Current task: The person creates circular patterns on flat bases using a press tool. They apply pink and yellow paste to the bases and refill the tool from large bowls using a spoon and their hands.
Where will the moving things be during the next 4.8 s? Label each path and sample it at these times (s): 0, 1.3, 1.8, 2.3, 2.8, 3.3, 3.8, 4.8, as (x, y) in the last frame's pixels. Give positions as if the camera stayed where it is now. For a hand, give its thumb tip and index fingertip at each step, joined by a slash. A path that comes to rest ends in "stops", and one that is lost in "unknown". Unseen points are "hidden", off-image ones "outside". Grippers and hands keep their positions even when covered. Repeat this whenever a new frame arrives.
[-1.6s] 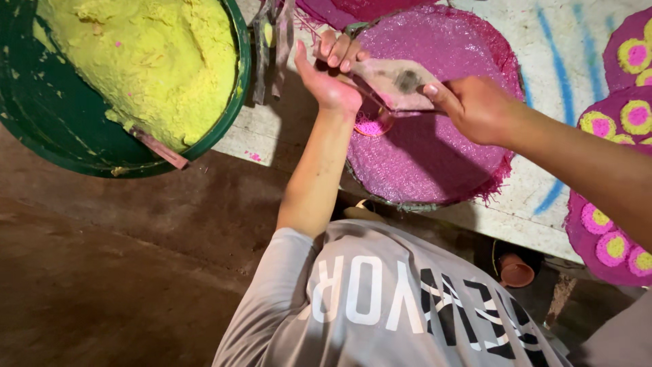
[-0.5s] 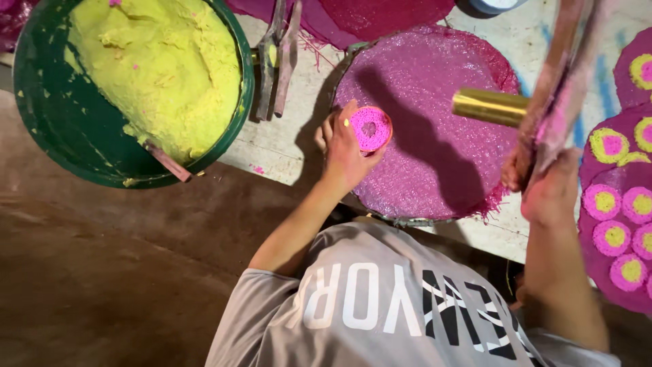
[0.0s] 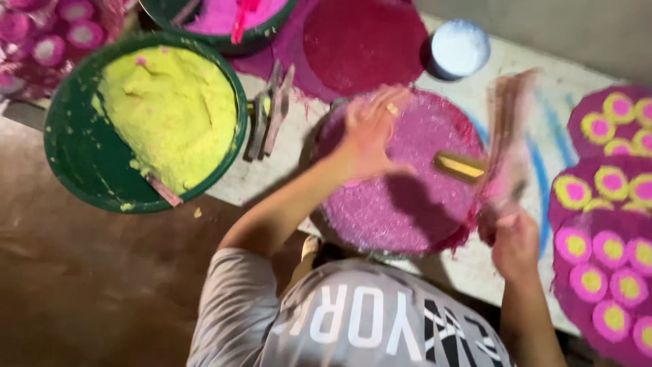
wooden hand press with brass barrel: (499, 163) (88, 92) (87, 40) (74, 37) (57, 35) (111, 62) (116, 77) (115, 86)
wooden spatula with pink paste: (186, 12) hidden hidden hidden (226, 12) (179, 64) (151, 88) (97, 93)
left hand: (412, 175)/(406, 96) (101, 123)/(117, 112) (110, 67)/(108, 66) (98, 62)/(84, 48) (82, 53)/(69, 44) (131, 83)/(97, 35) (130, 94)/(138, 84) (118, 99)/(106, 63)
right hand: (509, 219)/(485, 218) outside outside outside (233, 11)/(224, 9) (180, 62)/(172, 57) (186, 98)/(170, 80) (120, 102)/(105, 86)

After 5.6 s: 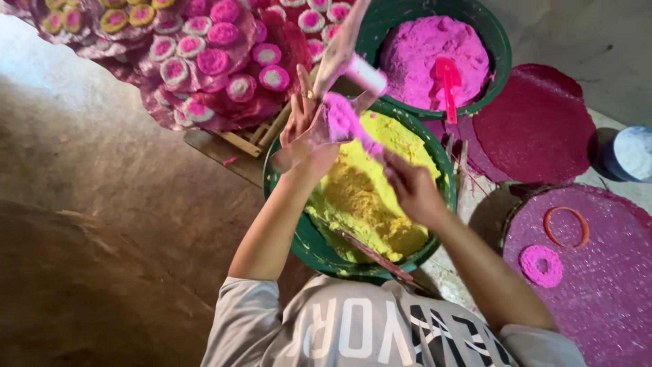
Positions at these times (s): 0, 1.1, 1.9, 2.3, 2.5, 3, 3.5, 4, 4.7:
wooden hand press with brass barrel: (336, 102) (528, 324) outside outside outside (617, 287) (617, 252) (617, 243) outside
orange plastic ring: (566, 227) (566, 227) (566, 227) (578, 246) (571, 248) (639, 247) stops
wooden spatula with pink paste: (369, 145) (417, 85) stops
left hand: (332, 115)/(327, 87) (505, 339)/(515, 306) (491, 188)/(492, 175) (516, 269)/(552, 248) (521, 273)/(552, 261) (571, 191)/(629, 201) (548, 173)/(564, 182) (554, 173)/(567, 180) (576, 223)/(586, 217)
right hand: (385, 167)/(384, 147) outside outside/(651, 352) outside outside outside/(595, 339) outside/(628, 317) outside/(640, 305) outside

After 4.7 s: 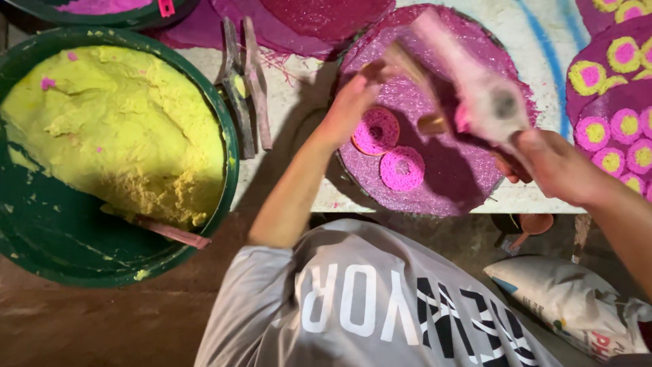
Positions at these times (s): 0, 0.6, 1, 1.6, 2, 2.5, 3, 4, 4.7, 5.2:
wooden hand press with brass barrel: (479, 102) (563, 105) (516, 94) (399, 64) (412, 51) (411, 52) (513, 32) (454, 295) (194, 340) outside
orange plastic ring: (375, 131) (403, 96) (399, 79) (385, 89) (385, 89) (385, 89) (385, 89) (413, 69) stops
left hand: (379, 86)/(394, 67) (392, 127)/(387, 51) (410, 82)/(386, 10) (284, 3)/(318, 21) outside/(334, 7) outside/(338, 15) (394, 114)/(364, 58) (460, 326)/(499, 263) (179, 362)/(201, 322) outside
right hand: (519, 130)/(498, 158) (630, 155)/(533, 159) (575, 132)/(503, 141) (432, 72)/(445, 117) (444, 64)/(455, 89) (445, 59)/(457, 91) (550, 78)/(500, 101) (514, 337)/(542, 286) (362, 366)/(363, 315) outside

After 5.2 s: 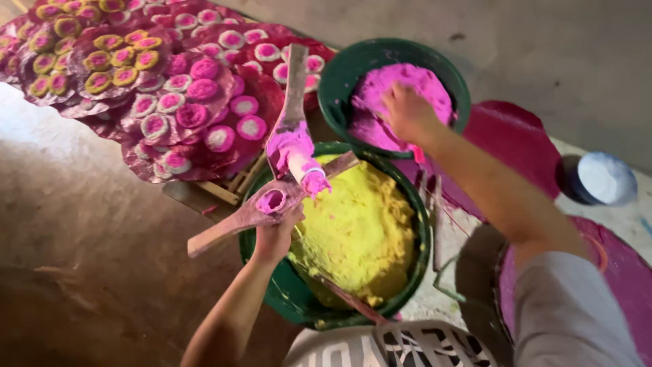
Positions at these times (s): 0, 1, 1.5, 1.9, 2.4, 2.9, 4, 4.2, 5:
wooden hand press with brass barrel: (285, 181) (268, 178) (340, 190) (342, 216) (335, 209) (332, 208) (304, 147) (268, 137) (499, 299)
wooden spatula with pink paste: (385, 120) (383, 133) (427, 189) (437, 217) (431, 222) hidden (341, 191) (364, 182) (417, 126)
left hand: (299, 210)/(297, 197) (287, 193)/(281, 186) (352, 202)/(340, 171) (355, 231)/(353, 212) (336, 211)/(326, 182) (345, 222)/(339, 196) (302, 160)/(297, 138) (277, 161)/(270, 146) (451, 336)/(459, 293)
right hand: (381, 115)/(383, 98) (394, 136)/(386, 132) (451, 199)/(433, 193) (382, 239)/(371, 224) (366, 238)/(354, 220) (367, 229)/(361, 216) (358, 216)/(352, 196) (389, 208)/(375, 191) outside/(621, 195)

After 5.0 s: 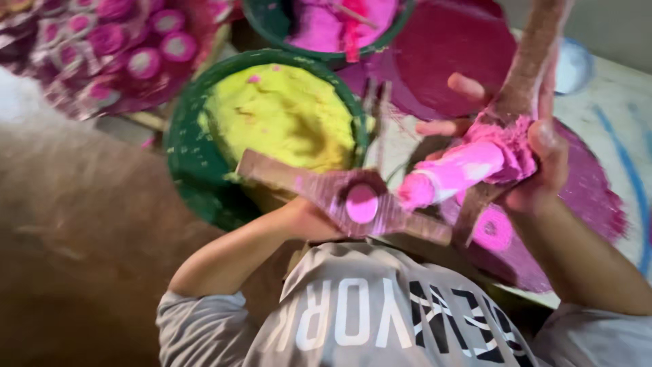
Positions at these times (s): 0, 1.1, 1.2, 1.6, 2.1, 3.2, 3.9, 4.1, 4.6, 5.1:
wooden hand press with brass barrel: (407, 192) (533, 252) (535, 254) (527, 249) (519, 248) (497, 247) (606, 282) (607, 275) (589, 243) (504, 199)
orange plastic ring: (516, 154) (516, 154) (516, 154) (516, 154) (516, 154) (516, 154) (516, 154) (516, 154) (467, 170) (485, 158)
round tray with purple mesh mat: (530, 209) (530, 209) (530, 209) (530, 209) (530, 209) (530, 209) (480, 208) (486, 201) (518, 183) (518, 183)
left hand: (372, 236)/(380, 196) (509, 287)/(516, 273) (510, 290)/(520, 275) (500, 284)/(513, 263) (494, 282)/(505, 263) (475, 266)/(486, 251) (432, 149)/(436, 139) (412, 188)/(404, 169) (445, 200)/(461, 182) (454, 127)/(501, 106)
right hand: (546, 128)/(517, 62) (650, 301)/outside outside outside outside (527, 260)/(562, 216) (563, 323)/(551, 285) (567, 312)/(558, 279) (559, 287)/(548, 259) (557, 225)/(500, 247)

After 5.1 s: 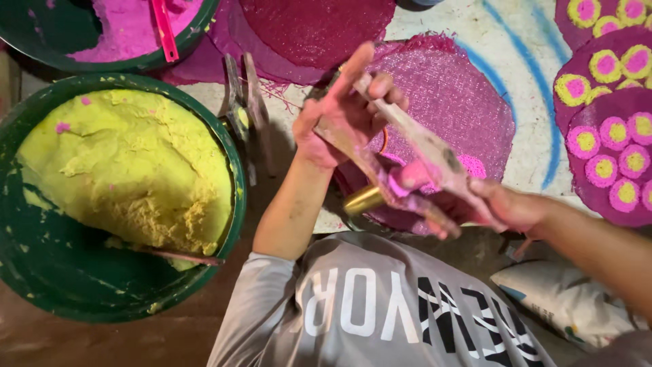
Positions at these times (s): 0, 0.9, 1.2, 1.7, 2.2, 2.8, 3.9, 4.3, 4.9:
wooden hand press with brass barrel: (407, 171) (407, 106) (392, 102) (479, 103) (572, 112) (437, 110) (392, 68) (475, 52) (576, 134)
orange plastic ring: (377, 141) (377, 141) (377, 141) (377, 141) (378, 112) (390, 92) (390, 92) (390, 92) (426, 115)
left hand: (313, 108)/(367, 54) (319, 52)/(334, 49) (304, 32)/(320, 35) (370, 107)/(375, 65) (370, 140)/(374, 78) (343, 19)/(407, 7) outside/(324, 14) (390, 41)/(374, 26) (412, 132)/(406, 67)
right hand: (473, 177)/(423, 203) (444, 125)/(452, 157) (426, 125)/(432, 158) (533, 134)/(494, 160) (635, 170)/(528, 150) (483, 121)/(451, 151) (424, 76)/(435, 112) (518, 73)/(498, 112) (613, 191)/(532, 189)

